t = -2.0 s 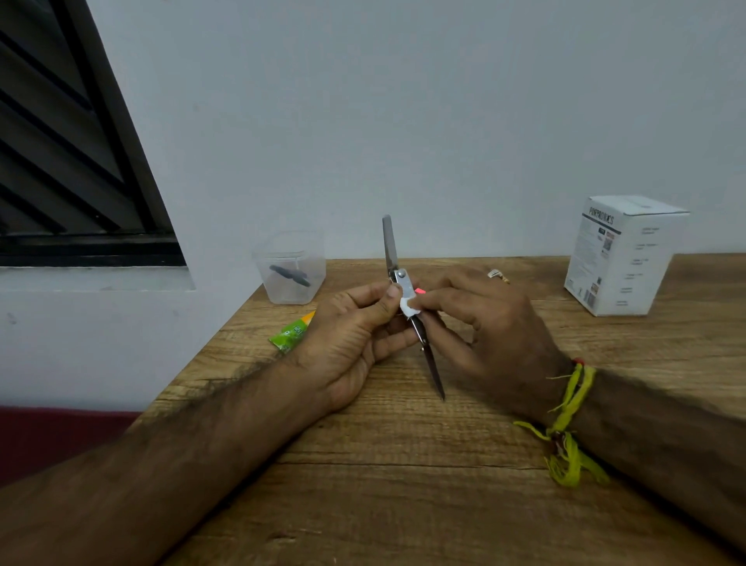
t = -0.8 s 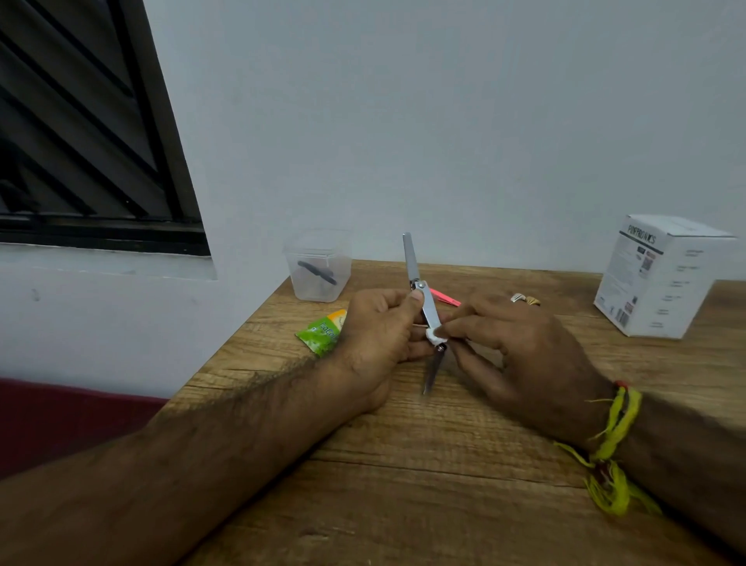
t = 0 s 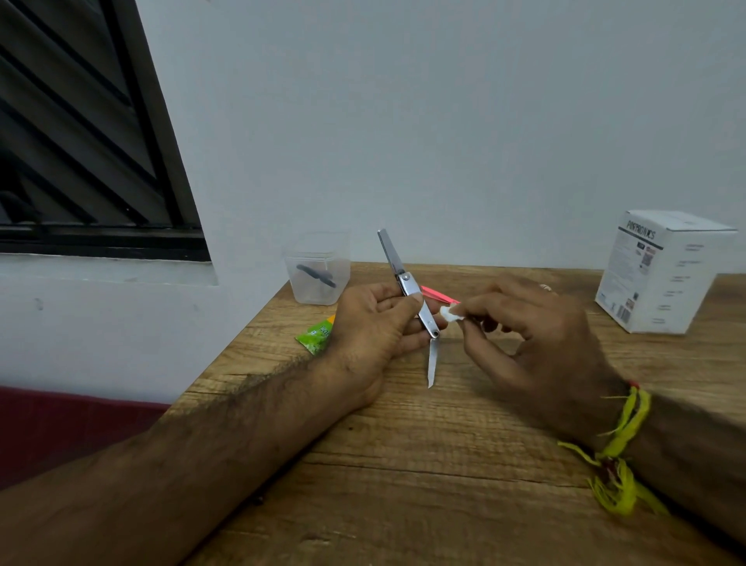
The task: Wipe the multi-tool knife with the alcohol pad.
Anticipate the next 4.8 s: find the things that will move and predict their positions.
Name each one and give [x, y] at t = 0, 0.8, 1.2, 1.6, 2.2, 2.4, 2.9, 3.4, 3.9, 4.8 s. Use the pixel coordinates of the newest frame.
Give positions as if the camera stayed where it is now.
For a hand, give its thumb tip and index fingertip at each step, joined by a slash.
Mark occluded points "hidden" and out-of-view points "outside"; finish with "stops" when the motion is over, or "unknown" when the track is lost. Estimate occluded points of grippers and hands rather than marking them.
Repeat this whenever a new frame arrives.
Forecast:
white alcohol pad: [450, 314] [426, 343] [437, 355] [431, 356] [431, 378] [438, 389] [431, 366] [437, 367] [435, 351] [449, 315]
left hand: [419, 299]/[423, 294] [412, 293]/[418, 295] [415, 294]/[418, 296] [412, 294]/[413, 293] [412, 292]/[415, 294] [413, 295]/[416, 295] [412, 296]/[413, 296] [417, 299]/[416, 299] [420, 295]/[419, 296] [438, 298]/[425, 296]
right hand: [467, 321]/[456, 310] [444, 354]/[436, 344] [448, 360]/[439, 353] [447, 368]/[437, 361] [449, 385]/[434, 385] [452, 393]/[437, 393] [444, 375]/[434, 371] [443, 366]/[439, 367] [442, 351]/[439, 359] [461, 323]/[448, 314]

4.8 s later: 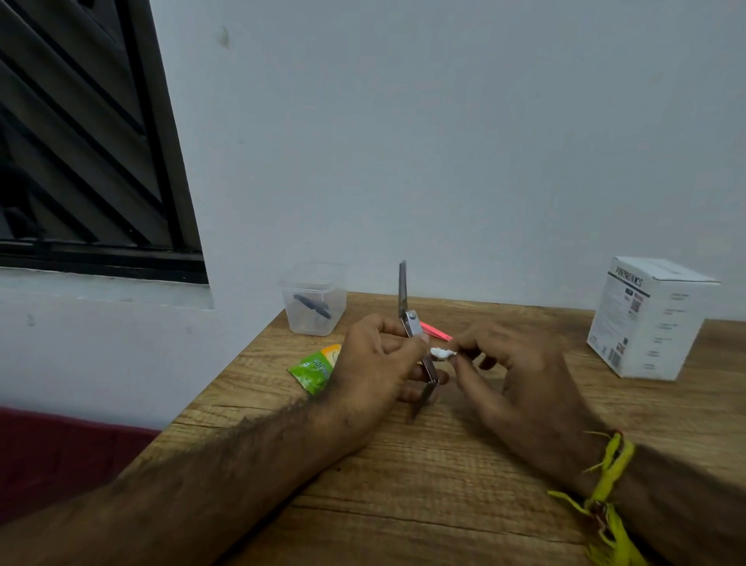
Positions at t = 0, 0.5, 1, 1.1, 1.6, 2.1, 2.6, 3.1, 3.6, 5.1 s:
silver multi-tool nail clipper: [422, 347] [434, 349] [442, 348] [441, 349] [439, 352] [406, 325] [390, 320] [423, 340] [431, 348] [452, 349]
white alcohol pad: [442, 354] [457, 339] [461, 342] [459, 348] [456, 353] [459, 350] [438, 385] [454, 345] [452, 352] [470, 356]
left hand: [431, 335]/[419, 333] [445, 354]/[435, 335] [447, 363]/[447, 329] [447, 362]/[449, 330] [444, 364]/[452, 330] [412, 327]/[411, 315] [395, 314]/[388, 305] [433, 339]/[415, 309] [441, 349]/[420, 317] [448, 367]/[471, 323]
right hand: [454, 362]/[441, 353] [463, 339]/[457, 330] [461, 341]/[459, 337] [460, 343]/[458, 342] [453, 350]/[453, 353] [459, 346]/[457, 348] [442, 381]/[435, 378] [455, 341]/[449, 335] [449, 360]/[439, 351] [469, 345]/[460, 336]

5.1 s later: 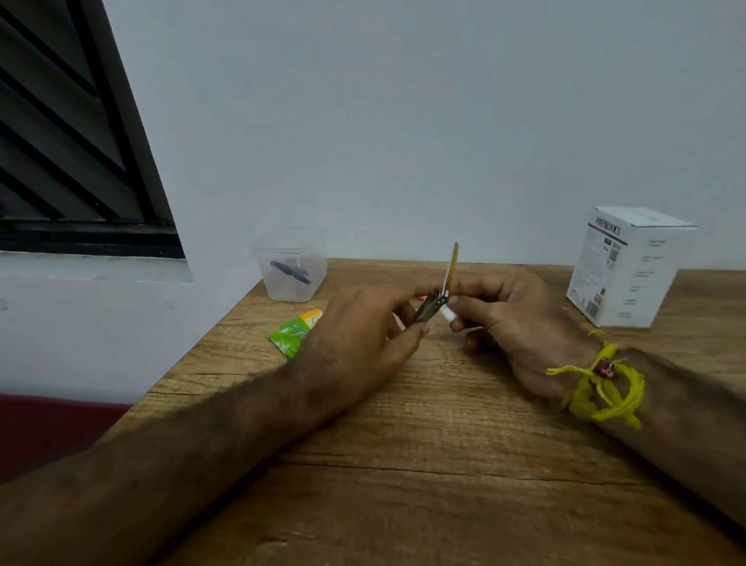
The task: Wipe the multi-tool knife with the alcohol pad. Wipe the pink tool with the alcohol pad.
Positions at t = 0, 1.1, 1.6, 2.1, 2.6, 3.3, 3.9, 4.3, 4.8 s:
silver multi-tool nail clipper: [429, 307] [408, 298] [409, 301] [417, 318] [406, 294] [396, 292] [372, 272] [282, 197] [293, 239]
white alcohol pad: [448, 314] [461, 304] [458, 291] [449, 271] [429, 276] [427, 277] [393, 279] [449, 251] [439, 258]
left hand: [424, 324]/[446, 279] [400, 306]/[400, 297] [412, 304]/[408, 290] [421, 314]/[418, 309] [410, 298]/[407, 286] [403, 300]/[397, 278] [375, 281]/[366, 264] [287, 212]/[269, 200] [310, 222]/[285, 207]
right hand: [446, 302]/[437, 294] [449, 264]/[444, 291] [451, 259]/[449, 276] [445, 282]/[450, 281] [421, 303]/[425, 273] [431, 297]/[422, 279] [398, 281]/[402, 283] [450, 255]/[450, 256] [442, 260]/[443, 263]

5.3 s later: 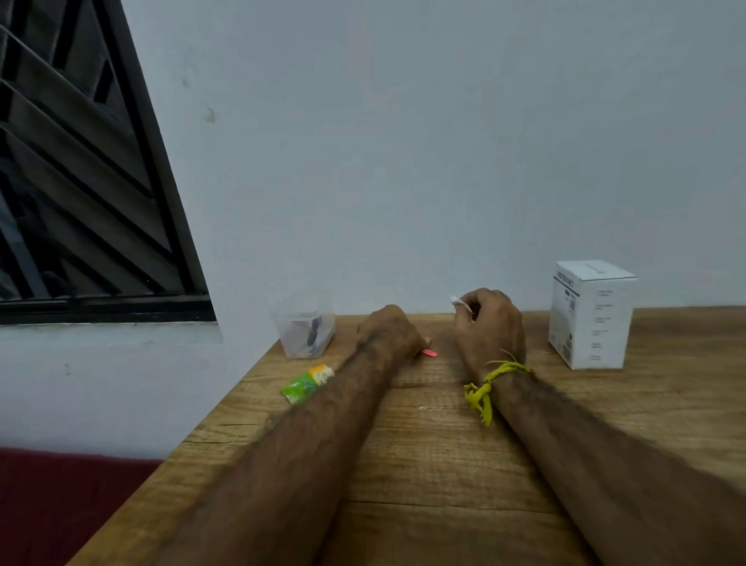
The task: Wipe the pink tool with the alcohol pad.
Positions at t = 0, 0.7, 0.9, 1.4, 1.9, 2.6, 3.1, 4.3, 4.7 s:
white alcohol pad: [458, 302] [443, 302] [438, 295] [426, 326] [418, 326] [416, 331] [418, 341] [415, 356] [420, 357]
pink tweezers: [425, 351] [413, 328] [425, 351] [421, 356] [426, 359] [423, 357] [426, 361] [420, 356] [419, 363]
left hand: [435, 338]/[399, 332] [416, 336]/[410, 335] [437, 349]/[427, 349] [437, 369]/[424, 346] [440, 375]/[425, 347] [440, 374]/[432, 349] [440, 377]/[433, 354] [443, 381]/[430, 351] [437, 382]/[425, 353]
right hand: [457, 300]/[460, 306] [443, 305]/[446, 309] [441, 296]/[445, 302] [437, 329]/[435, 324] [434, 328]/[427, 324] [429, 337]/[424, 332] [428, 341]/[425, 339] [428, 358]/[421, 356] [435, 363]/[428, 361]

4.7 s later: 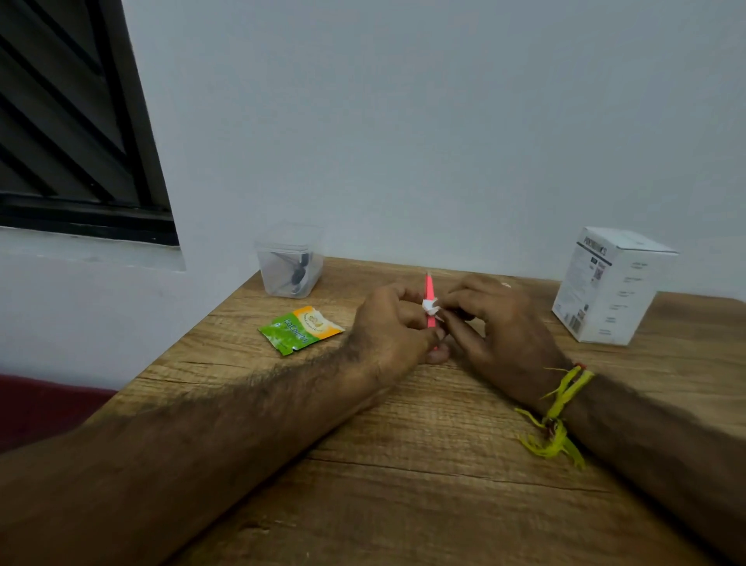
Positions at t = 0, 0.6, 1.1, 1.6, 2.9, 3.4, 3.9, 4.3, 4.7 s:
white alcohol pad: [430, 307] [441, 322] [428, 337] [428, 339] [453, 273] [459, 280] [447, 281] [446, 303] [432, 306]
pink tweezers: [430, 313] [446, 310] [437, 301] [424, 296] [457, 325] [453, 320] [453, 316] [455, 323] [443, 320]
left hand: [445, 336]/[434, 303] [449, 336]/[450, 302] [441, 288]/[436, 296] [424, 282]/[423, 290] [462, 317]/[483, 315] [459, 313]/[482, 310] [461, 325]/[469, 299] [464, 326]/[461, 287] [454, 326]/[450, 287]
right hand: [446, 315]/[438, 312] [451, 328]/[444, 324] [445, 345]/[436, 336] [438, 350]/[438, 343] [468, 281]/[464, 276] [475, 286]/[470, 283] [458, 293]/[450, 288] [458, 303]/[449, 297] [455, 309]/[445, 302]

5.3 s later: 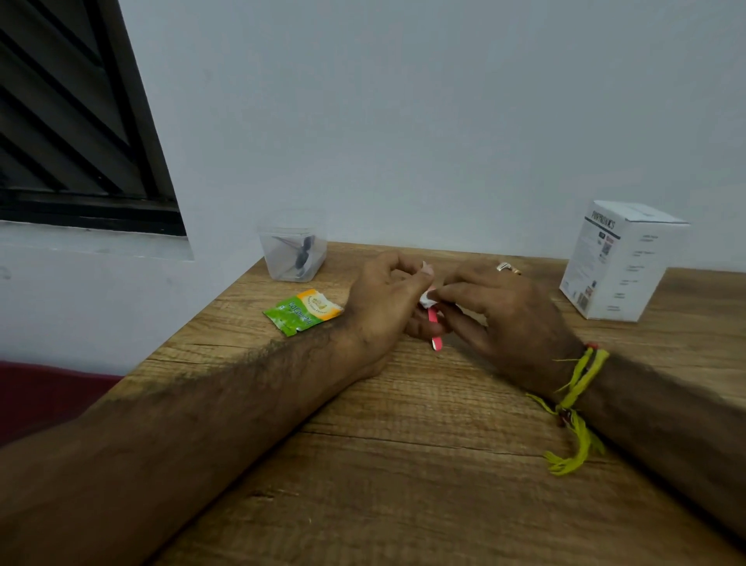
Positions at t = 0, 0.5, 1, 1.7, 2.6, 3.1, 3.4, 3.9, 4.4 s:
white alcohol pad: [427, 300] [419, 312] [415, 326] [416, 345] [458, 281] [455, 267] [458, 261] [465, 266] [456, 282]
pink tweezers: [431, 309] [426, 309] [421, 310] [417, 307] [427, 297] [442, 297] [446, 300] [438, 299] [443, 296]
left hand: [432, 264]/[429, 277] [421, 268]/[416, 277] [419, 271]/[412, 281] [413, 269]/[409, 277] [440, 291]/[421, 266] [461, 294]/[457, 270] [458, 300]/[458, 268] [441, 291]/[444, 261] [444, 294]/[460, 261]
right hand: [440, 302]/[433, 292] [429, 316]/[424, 305] [429, 331]/[422, 320] [431, 349]/[420, 342] [459, 285]/[461, 294] [452, 274]/[449, 275] [453, 272]/[449, 275] [466, 267]/[464, 272] [455, 276]/[453, 281]

